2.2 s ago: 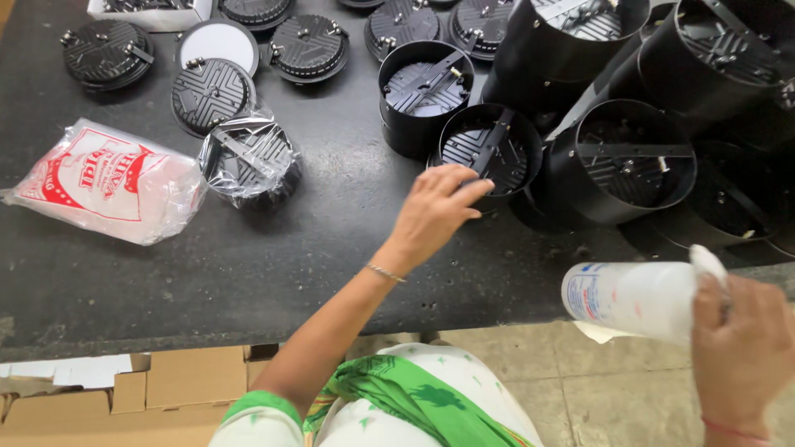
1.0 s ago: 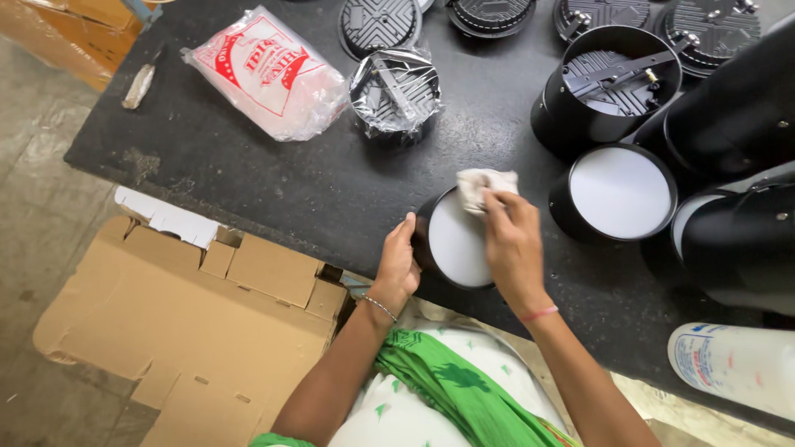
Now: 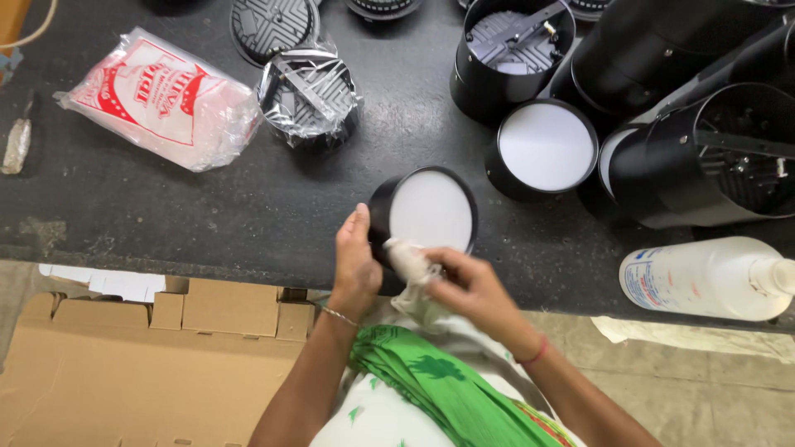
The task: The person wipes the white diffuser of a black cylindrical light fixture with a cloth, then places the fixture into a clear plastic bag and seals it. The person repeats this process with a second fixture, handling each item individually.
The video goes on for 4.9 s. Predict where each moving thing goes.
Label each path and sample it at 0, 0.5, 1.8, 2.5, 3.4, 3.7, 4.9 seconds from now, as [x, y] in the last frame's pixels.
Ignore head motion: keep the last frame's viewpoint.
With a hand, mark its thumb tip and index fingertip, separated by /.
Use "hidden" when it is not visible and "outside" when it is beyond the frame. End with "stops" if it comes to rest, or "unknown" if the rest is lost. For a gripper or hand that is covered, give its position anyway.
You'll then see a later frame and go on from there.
black cylindrical light fixture with white diffuser: [422, 219] [397, 170] [396, 179] stops
off-white wiping cloth: [414, 273] [577, 222] hidden [574, 238] stops
red-printed pack of plastic bags: [159, 102] [159, 102] [177, 109] [162, 116] stops
clear plastic bag: hidden hidden hidden [256, 152] [346, 237] [303, 255] [360, 263]
left hand: [360, 201]/[380, 200] [427, 193]/[418, 190] [268, 226]/[272, 219] [242, 230]/[244, 223] [302, 202]/[307, 201] [161, 222]/[169, 222] [297, 207]/[293, 207]
right hand: [440, 288]/[427, 263] [580, 249]/[591, 220] [273, 139]/[261, 115] [269, 160]/[269, 160] [363, 198]/[357, 189] [373, 247]/[365, 239] [385, 177]/[382, 187]

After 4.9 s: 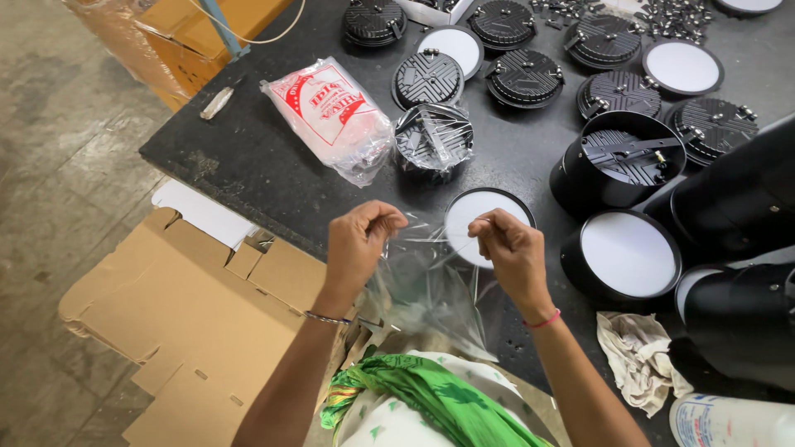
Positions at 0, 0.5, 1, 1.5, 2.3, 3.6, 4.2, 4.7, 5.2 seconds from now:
clear plastic bag: [429, 286] [456, 306] [487, 324] [475, 301] [474, 300] [350, 224] [359, 249] [363, 253] [359, 234]
left hand: [402, 218]/[398, 217] [403, 220]/[404, 239] [446, 277]/[447, 283] [444, 233]/[440, 232] [438, 229]/[435, 233] [438, 274]/[437, 276] [426, 332]/[421, 318] [384, 272]/[390, 241] [398, 248]/[405, 218]
right hand: [478, 225]/[472, 232] [511, 280]/[500, 289] [541, 291]/[539, 291] [534, 256]/[534, 258] [534, 236]/[538, 230] [526, 215]/[530, 208] [418, 293]/[417, 269] [464, 277]/[471, 265] [500, 258]/[492, 258]

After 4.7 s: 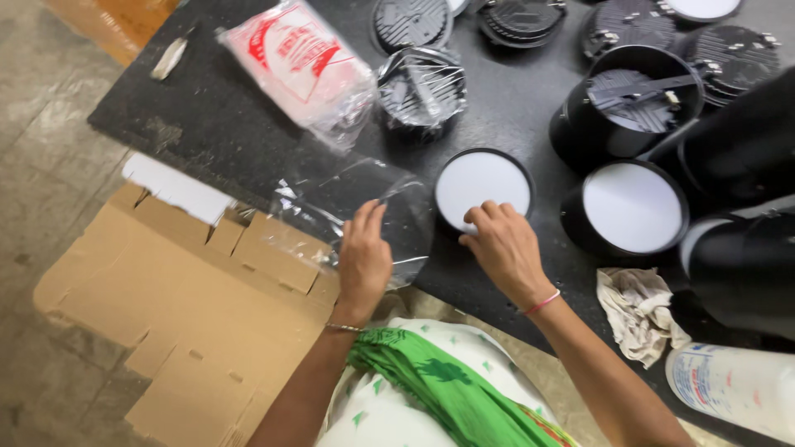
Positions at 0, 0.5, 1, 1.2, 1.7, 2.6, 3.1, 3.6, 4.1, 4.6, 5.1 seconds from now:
black cylindrical light fixture with white diffuser: [482, 192] [482, 192] [482, 192] [482, 192] [482, 192] [486, 235] [503, 233] [511, 242] [484, 251] [463, 249] [452, 225]
clear plastic bag: [352, 221] [346, 201] [348, 197] [345, 196] [341, 210] [348, 213] [369, 200] [376, 208] [386, 197] stops
left hand: [376, 239]/[381, 206] [389, 212]/[394, 179] [381, 202]/[389, 169] [378, 198]/[393, 165] [416, 208]/[407, 183] [420, 218]/[434, 202] [417, 218]/[447, 184] [412, 252]/[452, 211] [421, 240]/[461, 201] [455, 253]/[488, 220] [431, 255]/[439, 214]
right hand: [461, 240]/[467, 226] [499, 218]/[491, 219] [641, 90]/[654, 95] [612, 81]/[624, 84] [546, 144]/[552, 146] [541, 225]/[525, 225] [514, 294]/[513, 282] [526, 303]/[521, 294] [500, 310]/[488, 301] [476, 313]/[463, 298] [451, 287]/[444, 273]

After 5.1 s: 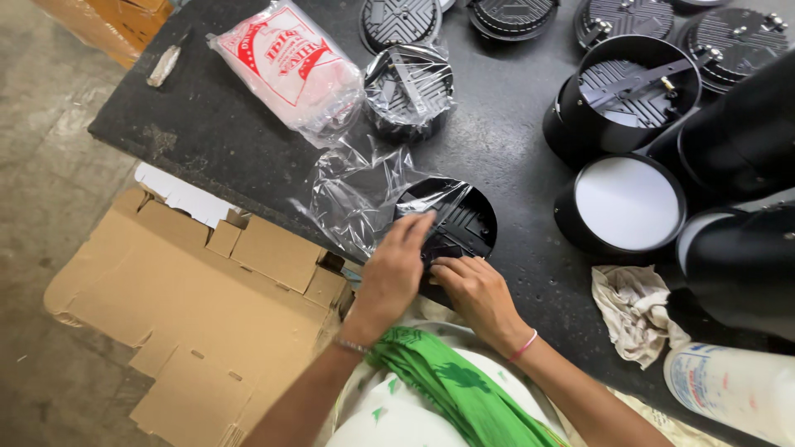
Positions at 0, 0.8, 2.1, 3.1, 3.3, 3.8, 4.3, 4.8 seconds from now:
black cylindrical light fixture with white diffuser: [445, 225] [405, 204] [402, 205] [384, 198] [385, 198] [389, 192] [387, 197] [394, 198]
clear plastic bag: [379, 199] [354, 200] [350, 206] [381, 202] [385, 201] [393, 209] [389, 216] [404, 221]
left hand: [423, 256]/[428, 214] [389, 252]/[386, 250] [445, 174]/[439, 172] [392, 263]/[367, 253] [410, 261]/[404, 265] [412, 289]/[416, 296] [363, 279]/[345, 232] [399, 272]/[413, 221]
right hand: [445, 287]/[437, 273] [412, 254]/[405, 241] [441, 233]/[457, 208] [418, 241]/[421, 231] [418, 244]/[416, 234] [410, 245]/[409, 228] [477, 258]/[503, 228] [505, 263]/[506, 238]

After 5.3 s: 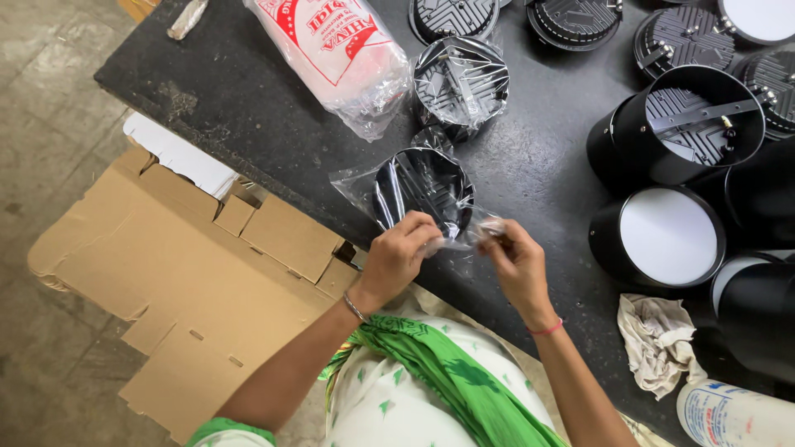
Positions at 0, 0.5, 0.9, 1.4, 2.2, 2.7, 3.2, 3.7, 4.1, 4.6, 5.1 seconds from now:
black cylindrical light fixture with white diffuser: [424, 196] [419, 195] [419, 195] [468, 94] [502, 49] [525, 32] [522, 33] [523, 29] [519, 22] [521, 57] outside
clear plastic bag: [416, 199] [409, 192] [407, 193] [465, 93] [497, 46] [522, 25] [519, 20] [519, 13] [516, 6] [517, 48] outside
black ribbed disc light: [453, 15] [453, 15] [453, 15] [453, 15] [453, 15] [449, 10] outside outside outside outside outside
plastic-wrapped black light fixture: [460, 87] [460, 87] [460, 87] [468, 92] [480, 99] [494, 85] [494, 85] [494, 85] [494, 85] [497, 105] [475, 50]
left hand: [435, 241]/[436, 234] [416, 224]/[422, 220] [425, 254]/[424, 239] [453, 168]/[465, 129] [487, 128]/[432, 76] [444, 37]/[396, 22] outside/[426, 11] outside outside outside [339, 87]/[322, 58]
right hand: [483, 237]/[480, 224] [447, 260]/[448, 225] [460, 241]/[449, 228] [499, 160]/[494, 154] [502, 113]/[514, 91] [519, 102]/[530, 88] [521, 107]/[531, 93] [524, 112]/[533, 95] [519, 105]/[528, 86] [529, 133]/[533, 127] [421, 136]/[414, 125]

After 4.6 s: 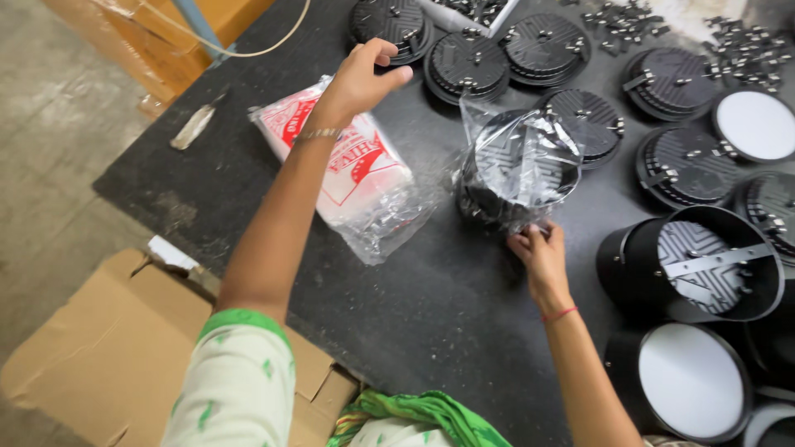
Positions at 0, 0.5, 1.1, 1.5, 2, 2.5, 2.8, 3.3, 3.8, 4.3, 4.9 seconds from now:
black cylindrical light fixture with white diffuser: [524, 161] [499, 124] stops
red-printed pack of plastic bags: [344, 164] [344, 164] [340, 158] [344, 165] [360, 187] stops
clear plastic bag: [520, 158] [499, 121] stops
clear plastic bag: hidden hidden hidden hidden [399, 264] [510, 313] [519, 359] [496, 318] [424, 311] [414, 330] [375, 343]
clear plastic bag: hidden hidden hidden hidden [398, 267] [517, 310] [529, 366] [513, 333] [498, 323] [508, 233] [539, 259]
plastic-wrapped black light fixture: [501, 201] [481, 168] stops
left hand: [411, 77]/[396, 50] [344, 203]/[328, 177] [314, 264]/[305, 251] [390, 252]/[387, 221] [389, 244]/[380, 218] [416, 272]/[420, 255] [525, 318]/[504, 242] [488, 266]/[450, 264] [430, 270]/[399, 278] [347, 262]/[333, 283] [304, 337]/[320, 337]
right hand: [533, 226]/[536, 217] [425, 235]/[418, 223] [388, 174]/[381, 163] [383, 194]/[384, 187] [426, 284]/[424, 281] [612, 295]/[603, 301] [557, 277]/[548, 284] [507, 331]/[536, 310] [505, 302]/[521, 288] [516, 228]/[546, 203] [422, 332]/[420, 310]

